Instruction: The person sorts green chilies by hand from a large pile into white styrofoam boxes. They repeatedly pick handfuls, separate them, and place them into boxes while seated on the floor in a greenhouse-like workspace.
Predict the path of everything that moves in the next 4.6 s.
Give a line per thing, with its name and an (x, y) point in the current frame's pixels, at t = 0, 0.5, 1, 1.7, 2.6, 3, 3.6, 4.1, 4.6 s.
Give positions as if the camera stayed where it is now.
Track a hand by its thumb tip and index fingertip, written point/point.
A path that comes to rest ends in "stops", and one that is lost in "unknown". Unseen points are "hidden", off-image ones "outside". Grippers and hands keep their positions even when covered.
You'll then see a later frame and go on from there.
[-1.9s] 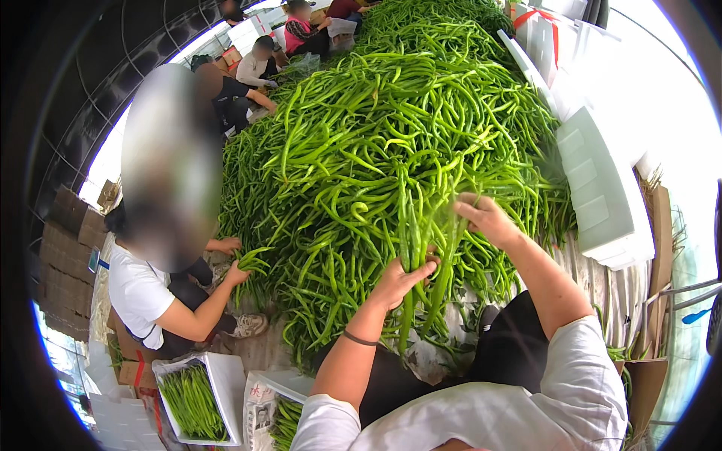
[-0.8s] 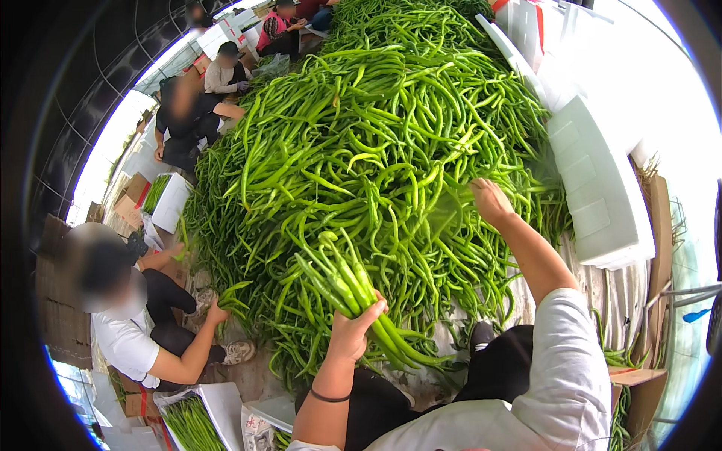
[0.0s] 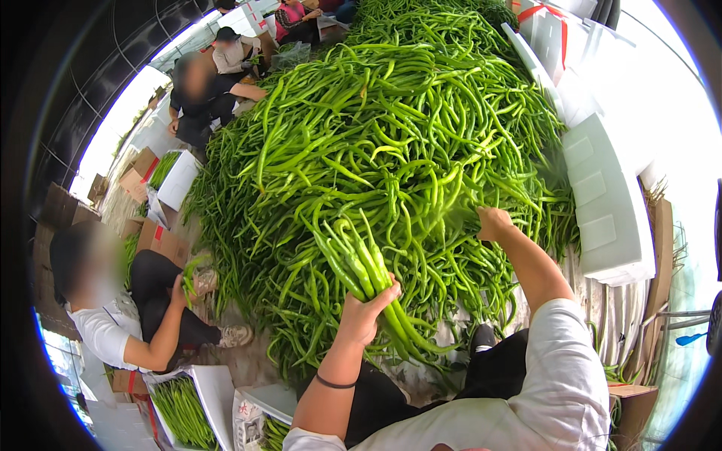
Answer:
bunch of long green chilies: (372, 282) (357, 293) (346, 294) (333, 286) (351, 289) (378, 295) (387, 313) (358, 306) (350, 297)
small handful of green chilies: hidden (516, 239) (489, 196) (413, 223) (381, 266) hidden hidden hidden hidden
single long green chili: hidden hidden hidden hidden hidden (356, 281) (387, 265) (370, 241) (467, 193)
left hand: (396, 289)/(392, 278) (373, 290)/(365, 275) (361, 287)/(352, 275) (346, 278)/(339, 260) (373, 289)/(364, 269) (388, 309)/(383, 283) (388, 316)/(399, 288) (370, 305)/(374, 284) (353, 288)/(359, 272)
right hand: (479, 235)/(481, 214) (538, 270)/(546, 245) (484, 245)/(494, 218) (428, 284)/(430, 247) (405, 316)/(405, 284) (403, 331)/(410, 307) (409, 327)/(416, 324) (412, 294)/(408, 287) (475, 235)/(443, 241)

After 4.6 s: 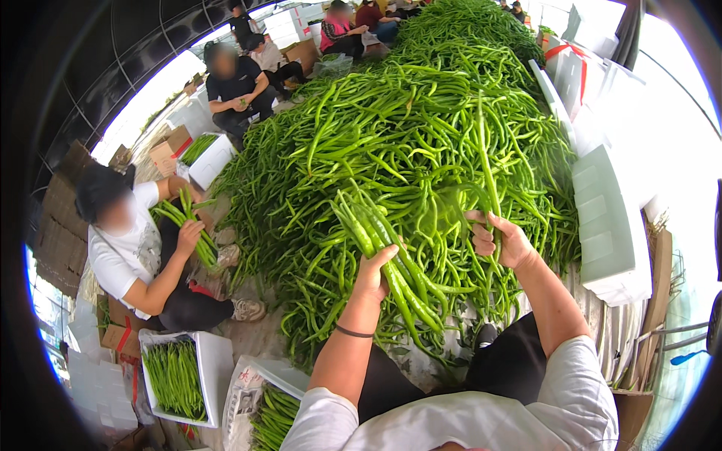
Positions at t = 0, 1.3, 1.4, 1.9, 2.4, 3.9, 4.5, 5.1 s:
bunch of long green chilies: (387, 257) (380, 259) (376, 259) (373, 245) (371, 241) (394, 248) (390, 253) (261, 311)
single long green chili: hidden hidden hidden (429, 179) (411, 187) hidden hidden hidden
left hand: (392, 247)/(396, 238) (385, 247)/(386, 238) (382, 249)/(381, 240) (378, 233)/(375, 220) (376, 230)/(376, 223) (396, 238)/(395, 229) (402, 239)/(394, 229) (272, 301)/(253, 281)
right hand: (492, 212)/(467, 216) (645, 313)/(644, 308) (637, 282)/(636, 277) (458, 220)/(455, 208) (437, 230)/(432, 229) (431, 254)/(423, 236) (416, 270)/(418, 247) (351, 307)/(336, 278)

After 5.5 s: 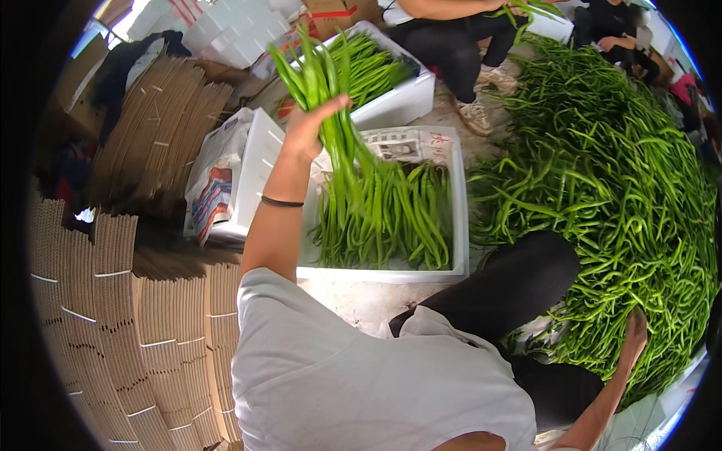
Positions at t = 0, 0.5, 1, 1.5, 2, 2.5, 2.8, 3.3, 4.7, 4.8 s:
bunch of long green chilies: (333, 118) (338, 201) (328, 209) (338, 212) hidden hidden hidden hidden hidden hidden
bunch of long green chilies: hidden hidden hidden hidden hidden hidden (595, 252) (619, 253) (628, 317) (629, 317)
left hand: (345, 100)/(338, 89) (348, 181)/(334, 185) (339, 187)/(335, 191) (335, 191)/(317, 191) (474, 147)/(476, 142) (530, 220)/(535, 213) (513, 220)/(520, 219) (592, 196)/(596, 191) (564, 189)/(557, 186) (570, 189)/(564, 188)
right hand: (634, 318)/(639, 308) (609, 336)/(610, 333) (600, 341)/(600, 340) (590, 341)/(592, 339) (563, 253)/(562, 254) (586, 254)/(583, 247) (616, 272)/(614, 267) (636, 291)/(636, 281) (657, 316)/(649, 318) (658, 316)/(650, 318)

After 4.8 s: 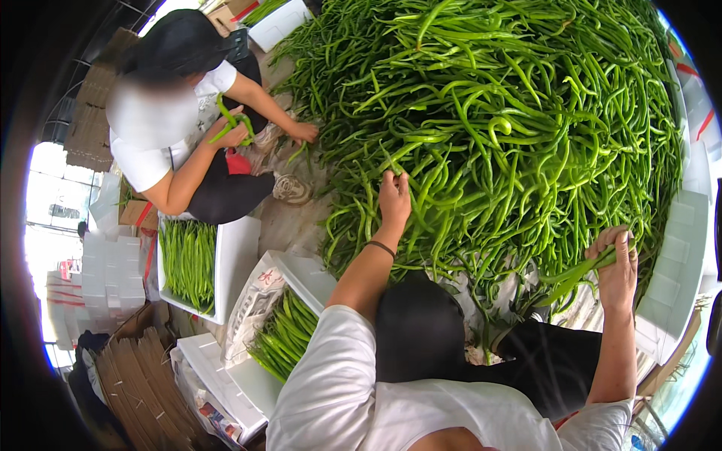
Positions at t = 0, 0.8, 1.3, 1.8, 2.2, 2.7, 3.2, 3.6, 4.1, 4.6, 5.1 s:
bunch of long green chilies: (578, 273) (590, 264) (570, 287) (588, 262) (577, 286) (560, 296) (576, 269) (584, 281) (573, 291) (584, 283) (580, 269)
pair of long green chilies: hidden hidden hidden hidden hidden hidden hidden (445, 210) (433, 151) (479, 157) (442, 185)
left hand: (404, 176)/(400, 178) (506, 205)/(503, 191) (532, 244)/(536, 218) (378, 170)/(373, 164) (372, 199)/(366, 185) (425, 200)/(422, 189) (422, 210)/(409, 196) (426, 205)/(415, 184) (458, 154)/(469, 142) (505, 149)/(509, 156) (493, 180)/(500, 161)
right hand: (622, 231)/(610, 243) (576, 257)/(576, 219) (615, 258)/(616, 250) (624, 236)/(618, 233) (574, 262)/(582, 255) (556, 289)/(563, 277) (578, 264)/(584, 254) (585, 267)/(590, 257) (579, 267)/(581, 257) (595, 244)/(593, 235) (592, 233)/(590, 221)

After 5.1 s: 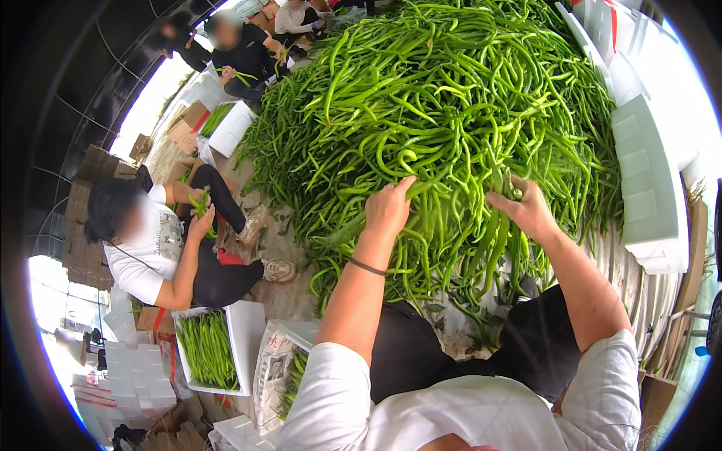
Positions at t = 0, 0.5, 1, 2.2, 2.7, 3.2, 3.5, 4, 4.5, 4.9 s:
bunch of long green chilies: (499, 231) (494, 236) (469, 262) (508, 171) (355, 181) (282, 177) (281, 174) (271, 197) (319, 185) (371, 191)
pair of long green chilies: (372, 220) (374, 196) (363, 186) hidden hidden hidden hidden hidden hidden hidden
curved green chilies: hidden hidden hidden hidden hidden hidden hidden (418, 226) (583, 173) hidden
left hand: (410, 201)/(410, 183) (370, 210)/(369, 204) (311, 177)/(323, 180) (406, 210)/(405, 207) (381, 188)/(371, 180) (315, 169)/(298, 168) (311, 163)/(300, 167) (303, 173)/(285, 173) (337, 168)/(320, 163) (380, 171)/(366, 164)
right hand: (489, 198)/(490, 189) (486, 202)/(487, 195) (461, 208)/(459, 200) (515, 128)/(517, 112) (379, 154)/(380, 135) (413, 248)/(421, 243) (416, 235)/(415, 227) (435, 229)/(433, 215) (569, 178)/(563, 169) unknown

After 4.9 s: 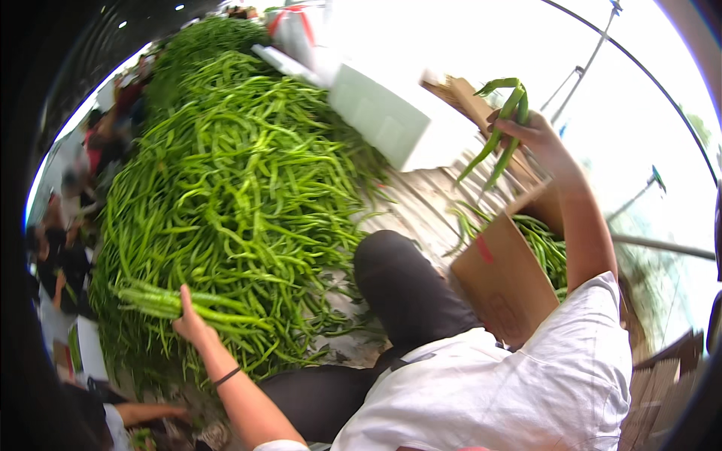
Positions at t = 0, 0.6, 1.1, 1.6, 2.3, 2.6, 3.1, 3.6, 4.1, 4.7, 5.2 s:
bunch of long green chilies: (190, 307) (195, 310) (193, 317) (187, 305) (194, 306) (216, 307) (231, 302) (209, 301) (205, 292) (219, 291) (219, 292)
curved green chilies: (505, 122) (570, 167) (561, 165) hidden hidden hidden hidden hidden hidden hidden hidden
single long green chili: hidden hidden hidden hidden hidden (343, 272) (262, 288) hidden hidden hidden hidden
few long green chilies: hidden hidden hidden hidden hidden hidden hidden hidden (284, 213) (298, 185) (226, 271)
left hand: (181, 287)/(174, 291) (194, 297)/(183, 296) (190, 300)/(180, 301) (193, 290)/(182, 291) (203, 295)/(195, 290) (208, 292)/(209, 285) (230, 293)/(230, 279) (195, 296)/(196, 282) (200, 290)/(201, 277) (212, 279)/(212, 268) (214, 279)/(212, 272)
right hand: (497, 124)/(491, 126) (560, 161)/(561, 164) (543, 145)/(545, 147) (545, 174)/(549, 166) (296, 245)/(305, 244) (321, 265)/(331, 263) (307, 307)/(318, 302) (290, 194)/(291, 189) (293, 210)/(301, 204) (331, 193)/(340, 195) (262, 281)/(265, 270)

